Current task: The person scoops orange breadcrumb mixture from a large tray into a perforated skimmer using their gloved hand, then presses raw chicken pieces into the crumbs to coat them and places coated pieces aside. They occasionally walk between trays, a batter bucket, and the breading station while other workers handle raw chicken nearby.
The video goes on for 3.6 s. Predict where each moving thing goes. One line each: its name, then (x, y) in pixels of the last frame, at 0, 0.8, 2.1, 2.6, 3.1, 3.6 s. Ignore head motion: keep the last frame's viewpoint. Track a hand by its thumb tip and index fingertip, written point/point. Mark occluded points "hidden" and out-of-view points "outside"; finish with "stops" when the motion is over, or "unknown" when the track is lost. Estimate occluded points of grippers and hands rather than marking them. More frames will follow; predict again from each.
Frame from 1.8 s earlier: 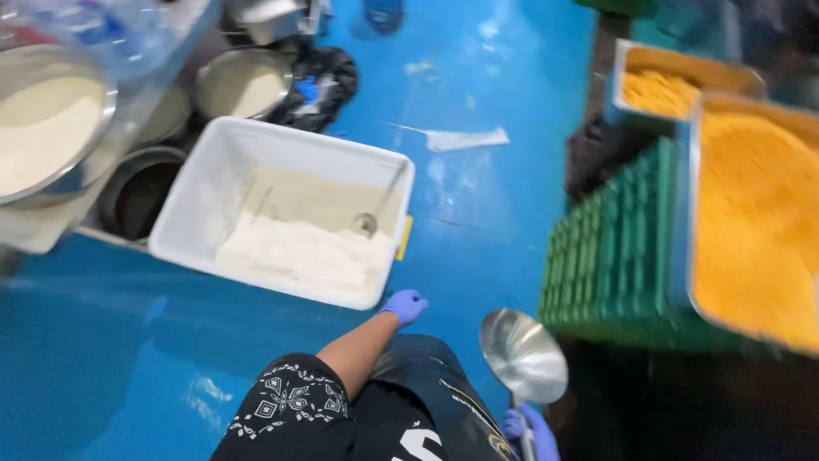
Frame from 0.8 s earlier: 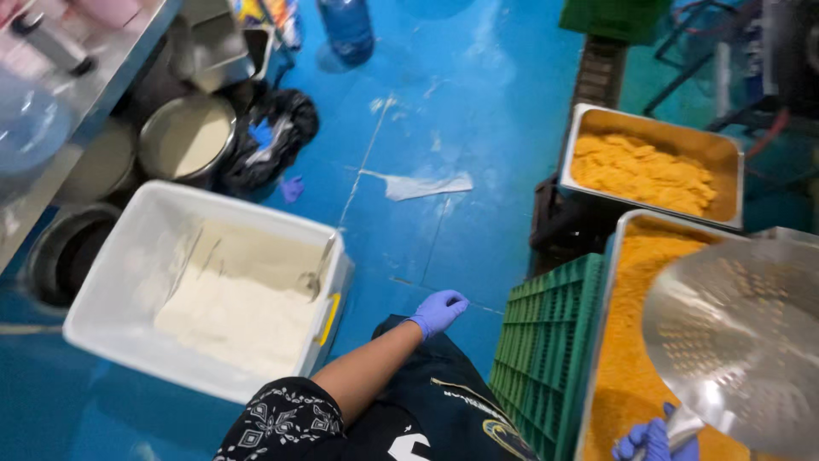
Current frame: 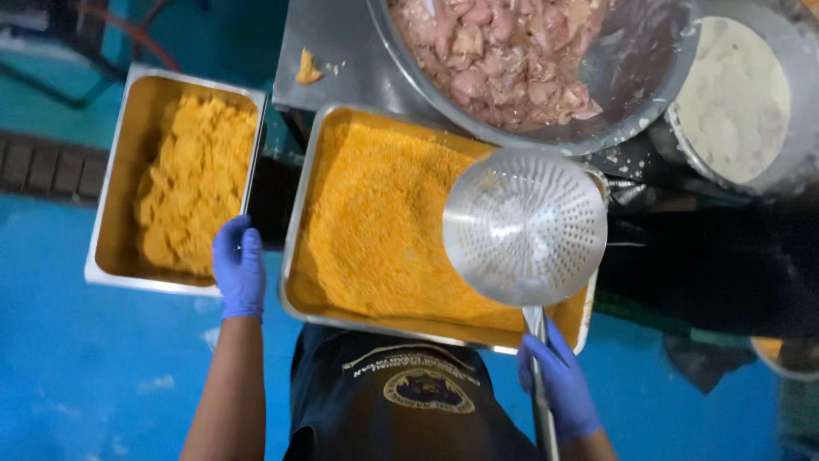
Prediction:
perforated steel skimmer: (526, 233) (498, 227) (417, 211) (448, 241) (523, 252) (521, 247)
left hand: (251, 229)/(243, 216) (311, 202)/(309, 179) (302, 193)/(299, 169) (290, 190)/(289, 168) stops
right hand: (528, 339)/(525, 311) (447, 293)/(472, 269) (393, 299)/(414, 264) (419, 335)/(435, 302) (468, 335)/(489, 310) (469, 333)/(483, 304)

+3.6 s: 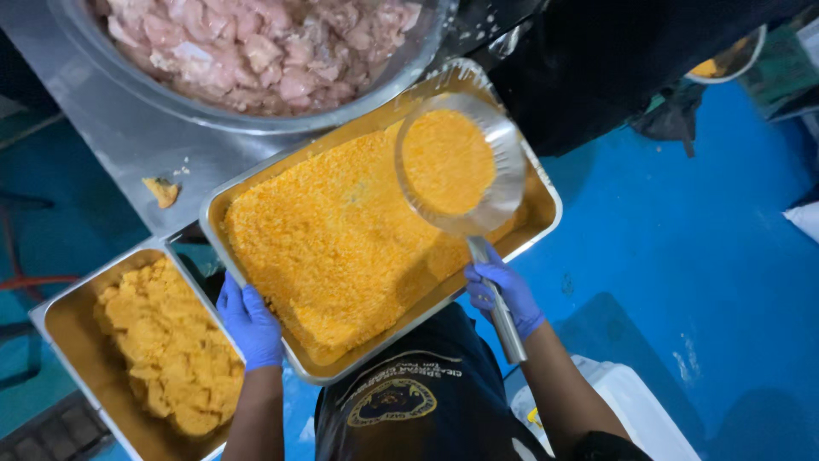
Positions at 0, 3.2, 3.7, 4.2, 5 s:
perforated steel skimmer: (461, 169) hidden hidden (492, 158) (480, 197)
left hand: (249, 288)/(232, 269) (320, 407)/(318, 408) (319, 404)/(316, 403) (316, 409)/(313, 411) (330, 394)/(323, 390)

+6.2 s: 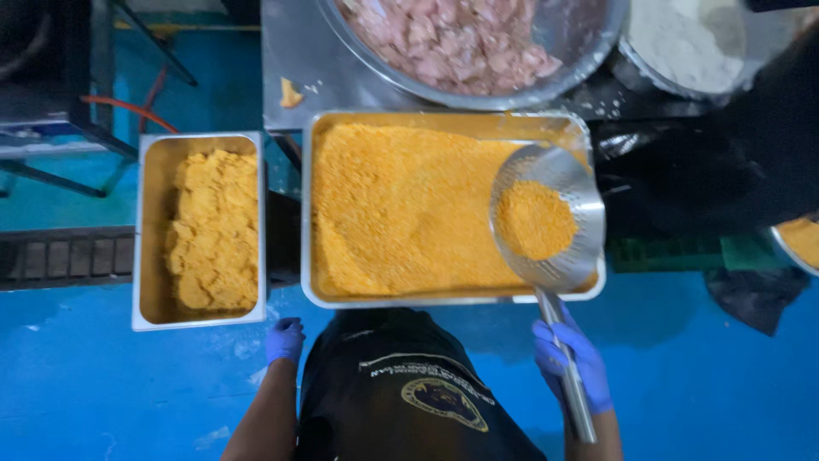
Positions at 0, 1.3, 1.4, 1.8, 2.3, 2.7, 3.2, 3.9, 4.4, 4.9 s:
perforated steel skimmer: (548, 223) (562, 202) (580, 208) (555, 209) (560, 213) (554, 214) (558, 207) (564, 207) (558, 206) (559, 217)
small breaded chicken piece: (289, 93) (289, 99) (289, 98) (290, 102) (280, 139) hidden hidden hidden hidden hidden
left hand: (302, 310)/(305, 305) (302, 102)/(285, 99) (300, 104)/(284, 102) (299, 101)/(287, 99) (262, 144)/(279, 138) (224, 309)/(263, 302) (257, 344)/(263, 359) (277, 209)/(281, 204) (279, 272)/(280, 278) (290, 264)/(298, 261)
right hand: (550, 327)/(545, 293) (522, 293)/(533, 267) (525, 293)/(537, 269) (518, 301)/(530, 274) (527, 305)/(532, 283) (524, 304)/(524, 283) (525, 299)/(528, 274) (519, 291)/(530, 266) (517, 293)/(527, 264) (519, 307)/(529, 279)

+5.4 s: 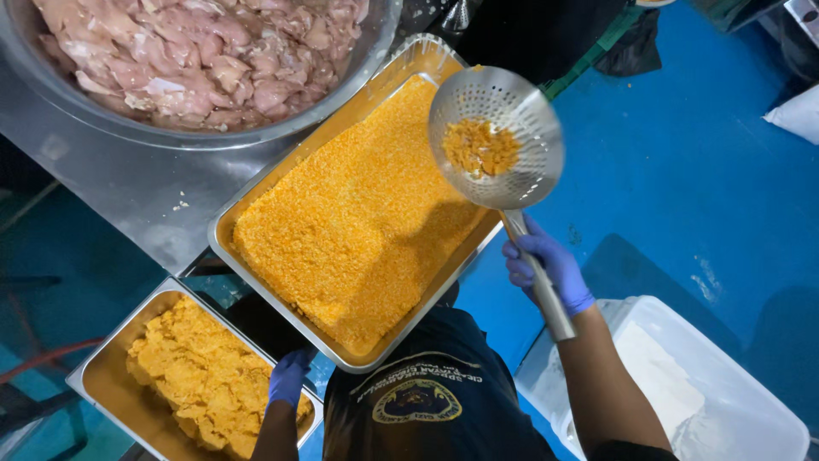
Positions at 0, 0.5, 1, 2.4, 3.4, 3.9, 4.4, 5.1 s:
perforated steel skimmer: (496, 143) (502, 164) (514, 166) (461, 135) (698, 181) (755, 92) outside outside
left hand: (307, 339)/(308, 335) (318, 331)/(322, 329) (322, 330)/(328, 341) (335, 342)/(339, 343) (543, 210)/(530, 223) (634, 76)/(622, 81) (600, 132)/(586, 141) (650, 196)/(643, 207)
right hand: (522, 240)/(512, 212) (531, 261)/(522, 229) (541, 266)/(532, 232) (501, 234)/(495, 197) (694, 244)/(678, 242) (742, 129)/(733, 133) outside outside

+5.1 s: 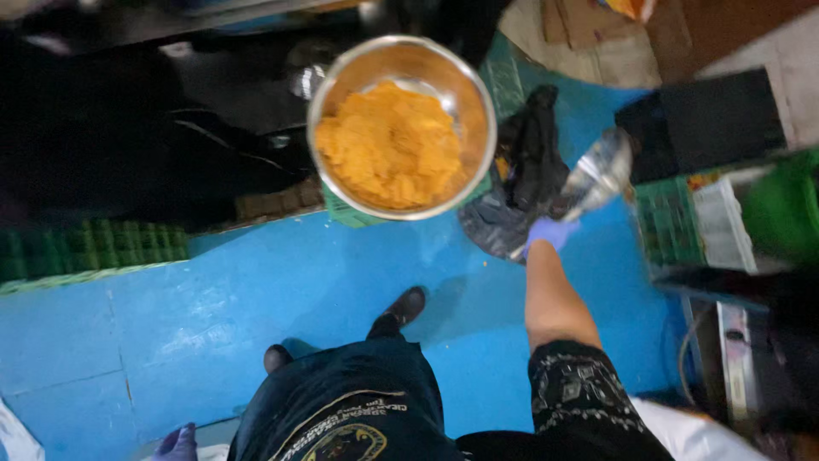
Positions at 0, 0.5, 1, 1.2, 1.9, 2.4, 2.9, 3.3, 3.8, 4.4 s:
perforated steel skimmer: (594, 177) (327, 310) outside outside outside outside outside outside outside outside
left hand: (194, 401)/(190, 405) (131, 439)/(139, 437) outside outside/(30, 453) outside outside outside outside outside outside
right hand: (545, 213)/(583, 215) (324, 310)/(322, 313) (13, 401)/(23, 385) outside outside outside outside outside outside outside

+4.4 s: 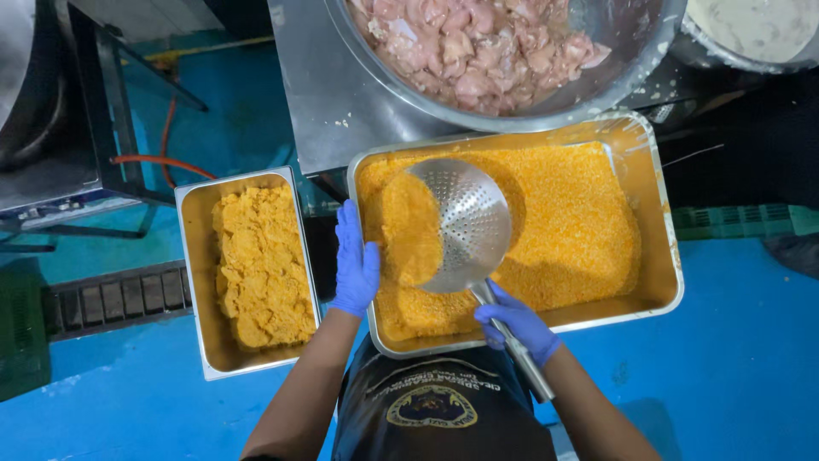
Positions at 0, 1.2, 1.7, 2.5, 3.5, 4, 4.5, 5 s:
perforated steel skimmer: (448, 230) (587, 219) (595, 223) (599, 230) (624, 221) (608, 217) (596, 245) (611, 243)
left hand: (375, 243)/(349, 207) (391, 250)/(362, 219) (387, 249)/(360, 220) (384, 252)/(356, 221) outside unknown
right hand: (482, 315)/(475, 280) (582, 313)/(576, 288) (582, 315)/(579, 289) (584, 322)/(579, 292) (621, 308)/(615, 304) (633, 310)/(634, 314) (640, 313)/(633, 319) (642, 313)/(631, 309)

